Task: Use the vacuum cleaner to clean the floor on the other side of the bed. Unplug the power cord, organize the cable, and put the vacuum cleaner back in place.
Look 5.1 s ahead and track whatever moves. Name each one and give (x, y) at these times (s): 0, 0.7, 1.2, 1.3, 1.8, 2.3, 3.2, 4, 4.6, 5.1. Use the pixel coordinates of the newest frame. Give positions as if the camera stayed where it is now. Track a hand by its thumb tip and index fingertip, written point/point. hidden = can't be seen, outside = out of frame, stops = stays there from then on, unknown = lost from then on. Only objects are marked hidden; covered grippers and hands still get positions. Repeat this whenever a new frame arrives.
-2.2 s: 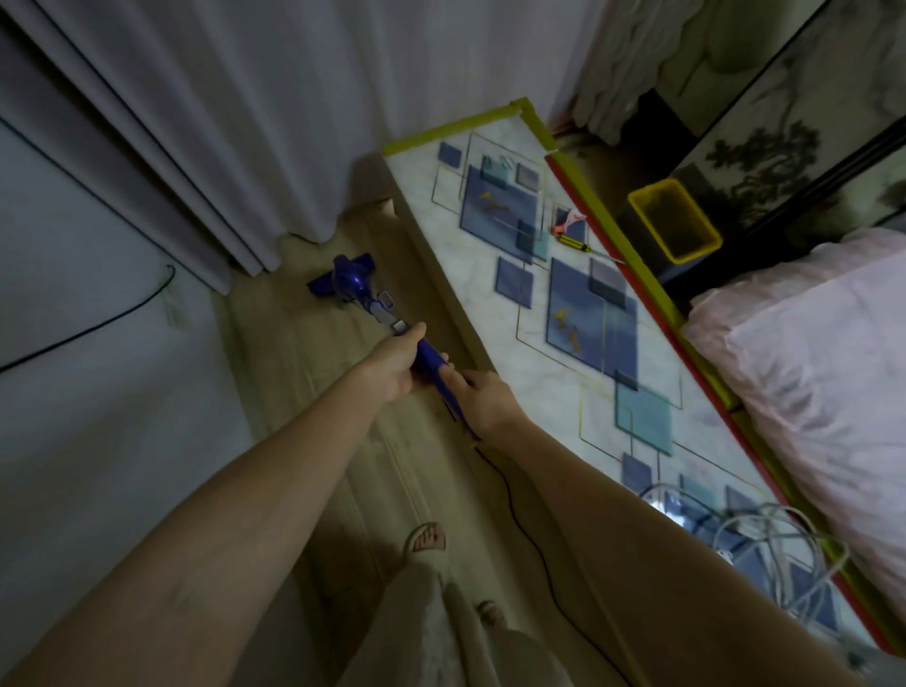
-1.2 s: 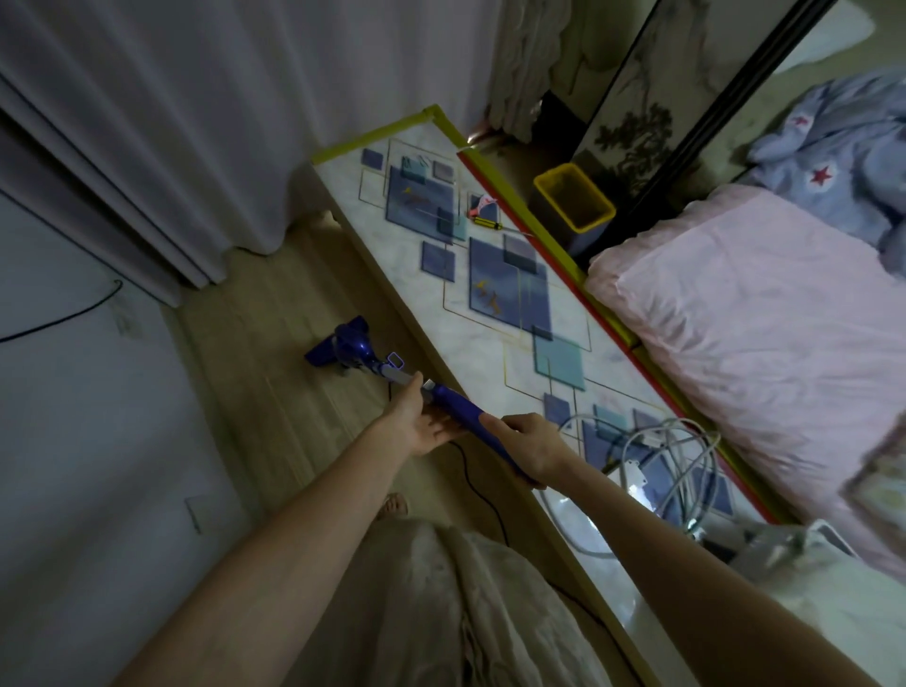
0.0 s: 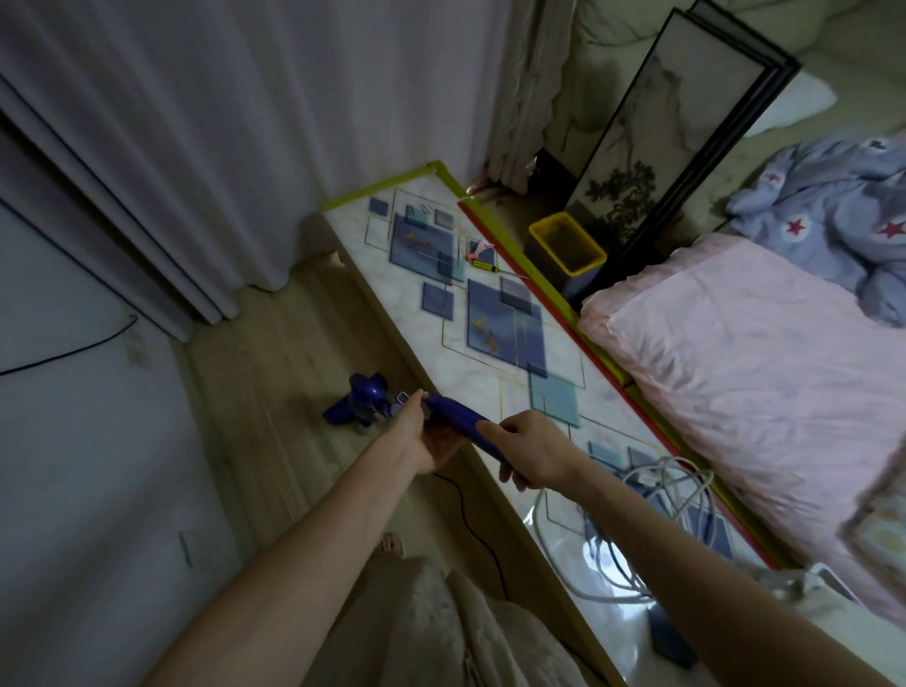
blue stick vacuum cleaner: (399, 405) (313, 350) (246, 308) (273, 334) (377, 453) hidden hidden hidden hidden hidden
black power cord with plug: (488, 550) (488, 550) (488, 550) (488, 550) (488, 550) (488, 550) outside outside outside outside
left hand: (437, 393)/(454, 413) (337, 266)/(358, 274) (305, 236)/(326, 253) (323, 267)/(336, 284) outside outside outside outside outside outside
right hand: (481, 419)/(488, 446) (340, 251)/(353, 273) (313, 187)/(290, 212) (347, 221)/(332, 241) outside outside outside outside outside outside

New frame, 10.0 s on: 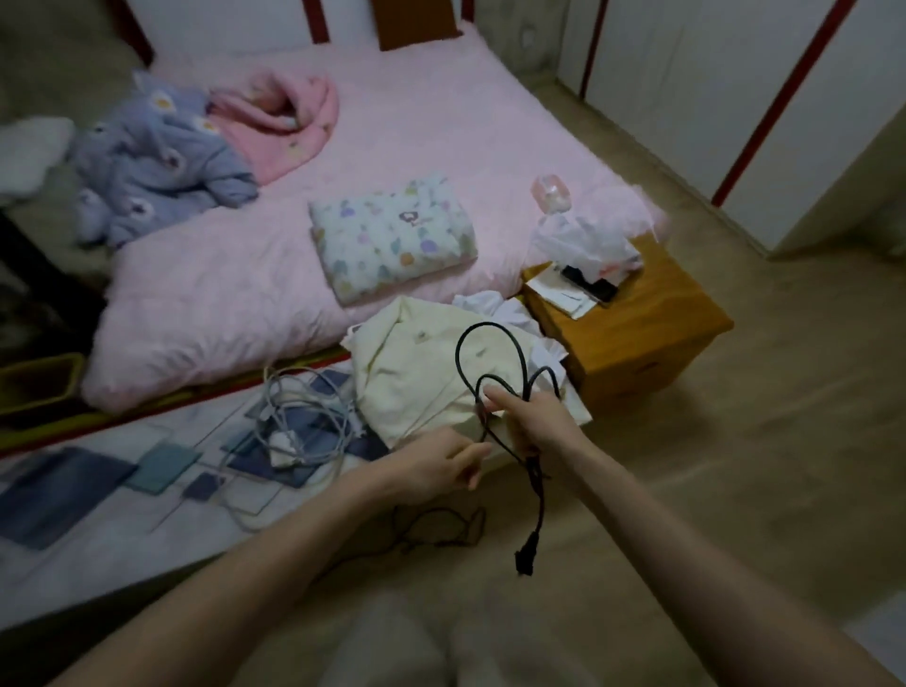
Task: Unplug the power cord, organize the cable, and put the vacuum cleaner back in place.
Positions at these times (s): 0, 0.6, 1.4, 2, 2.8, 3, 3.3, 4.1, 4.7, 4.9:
black power cord with plug: (512, 411) (348, 476) (38, 586) (100, 486) outside outside (17, 653) outside outside outside
left hand: (494, 440)/(476, 485) (203, 567)/(200, 588) outside outside outside outside outside outside outside outside
right hand: (483, 390)/(480, 411) (328, 437)/(331, 454) (6, 543)/(21, 566) (6, 504)/(31, 494) outside outside outside outside outside outside

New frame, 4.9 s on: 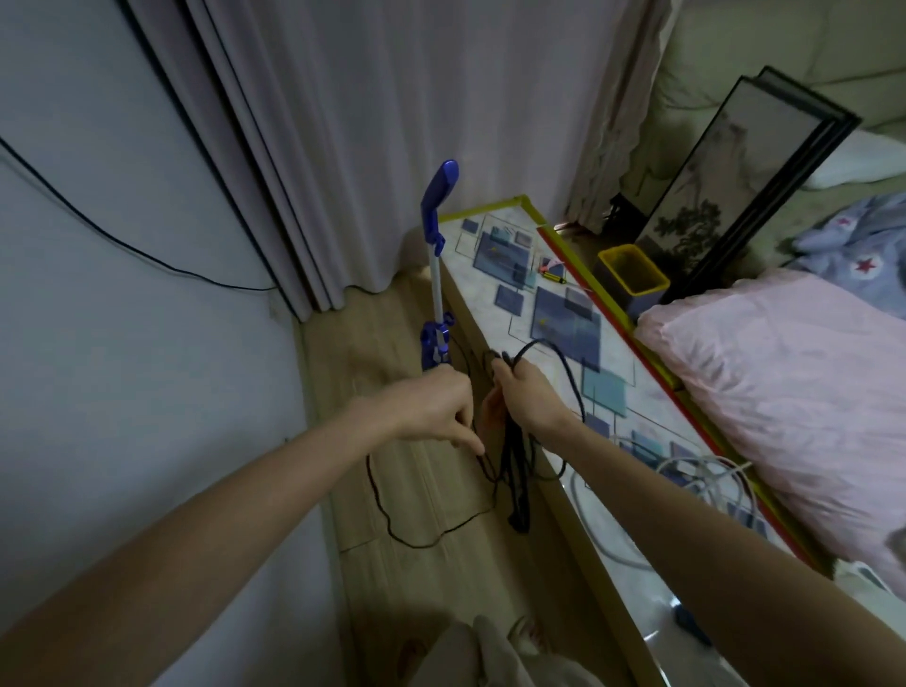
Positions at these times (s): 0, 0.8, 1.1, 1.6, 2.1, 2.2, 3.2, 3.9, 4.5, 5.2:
black power cord with plug: (517, 439) (530, 474) (515, 479) (564, 460) (523, 396) (509, 402) (504, 456) (529, 469) (547, 404) (617, 453)
left hand: (483, 444)/(451, 441) (471, 416)/(445, 435) (465, 452)/(438, 463) (417, 403)/(408, 422) (483, 373)/(489, 413) (487, 381)/(491, 424) (495, 429)/(482, 432) (477, 390)/(456, 413) (505, 379)/(495, 413) (439, 413)/(423, 405)
right hand: (498, 355)/(489, 404) (484, 402)/(485, 435) (480, 409)/(479, 436) (524, 401)/(547, 427) (482, 344)/(487, 377) (475, 343)/(473, 372) (480, 375)/(477, 405) (478, 375)/(493, 407) (504, 359)/(514, 394) (568, 366)/(571, 403)

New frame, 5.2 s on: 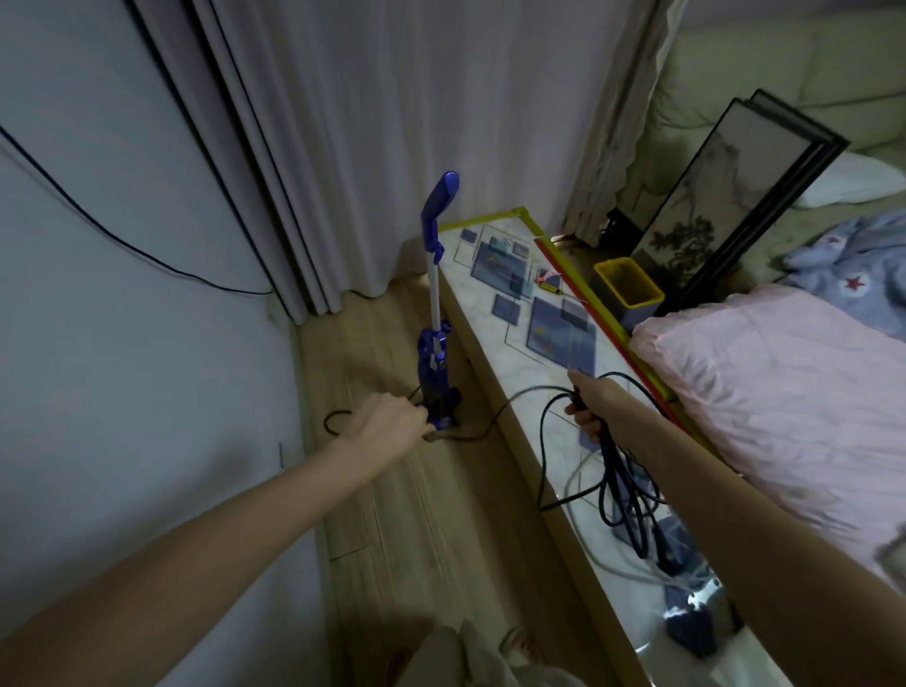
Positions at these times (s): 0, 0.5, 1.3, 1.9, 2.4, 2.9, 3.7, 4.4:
black power cord with plug: (612, 460) (530, 464) (570, 472) (575, 453) (534, 353) (450, 313) (468, 311) (395, 327)
left hand: (437, 418)/(421, 410) (497, 422)/(486, 438) (465, 422)/(459, 437) (479, 393)/(467, 406) (454, 337)/(457, 351) (443, 327)/(454, 285) (454, 275)/(450, 302) (414, 283)/(397, 303)
right hand: (564, 374)/(567, 410) (500, 389)/(498, 422) (514, 423)/(529, 452) (548, 399)/(565, 418) (514, 325)/(517, 331) (443, 304)/(452, 311) (472, 285)/(478, 289) (437, 252)/(450, 257)

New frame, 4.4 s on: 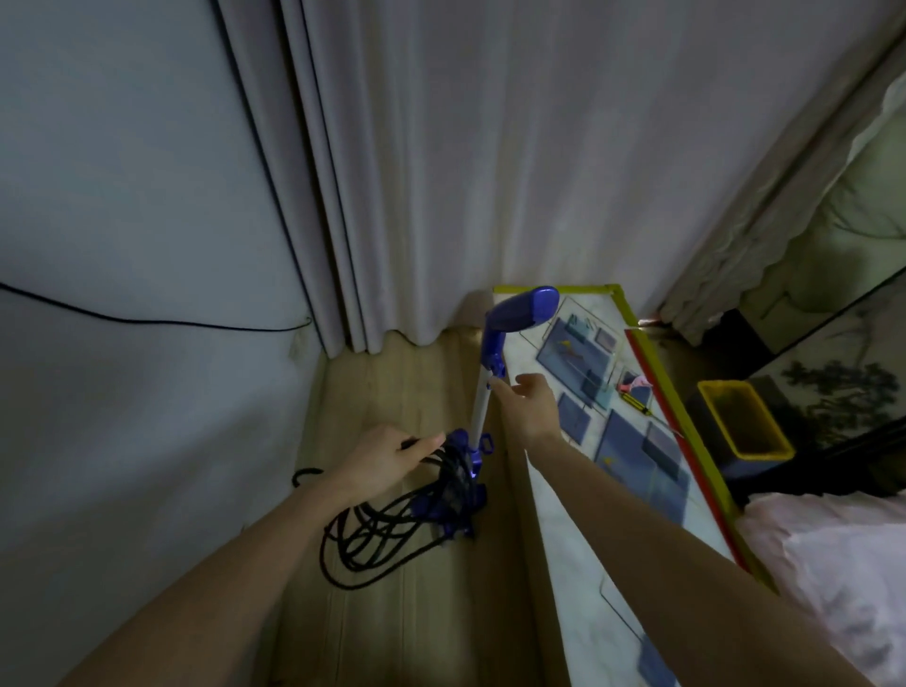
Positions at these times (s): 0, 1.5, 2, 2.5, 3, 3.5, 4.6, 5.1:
blue stick vacuum cleaner: (477, 422) (488, 406) (501, 396) (501, 396) (501, 396) (501, 396) (493, 382) (496, 504)
black power cord with plug: (389, 510) (442, 468) (453, 462) (504, 435) (499, 383) (488, 394) (455, 396) (461, 466)
left hand: (443, 433)/(405, 466) (486, 397)/(452, 430) (490, 393)/(459, 429) (501, 361)/(496, 389) (482, 339)/(485, 357) (483, 351)/(485, 357) (454, 269)/(449, 291) (611, 317)/(574, 340)
right hand: (494, 375)/(513, 380) (485, 367)/(501, 356) (499, 365)/(510, 366) (523, 384)/(517, 400) (519, 340)/(507, 342) (508, 348)/(503, 358) (496, 414)/(491, 392) (497, 488)/(543, 374)

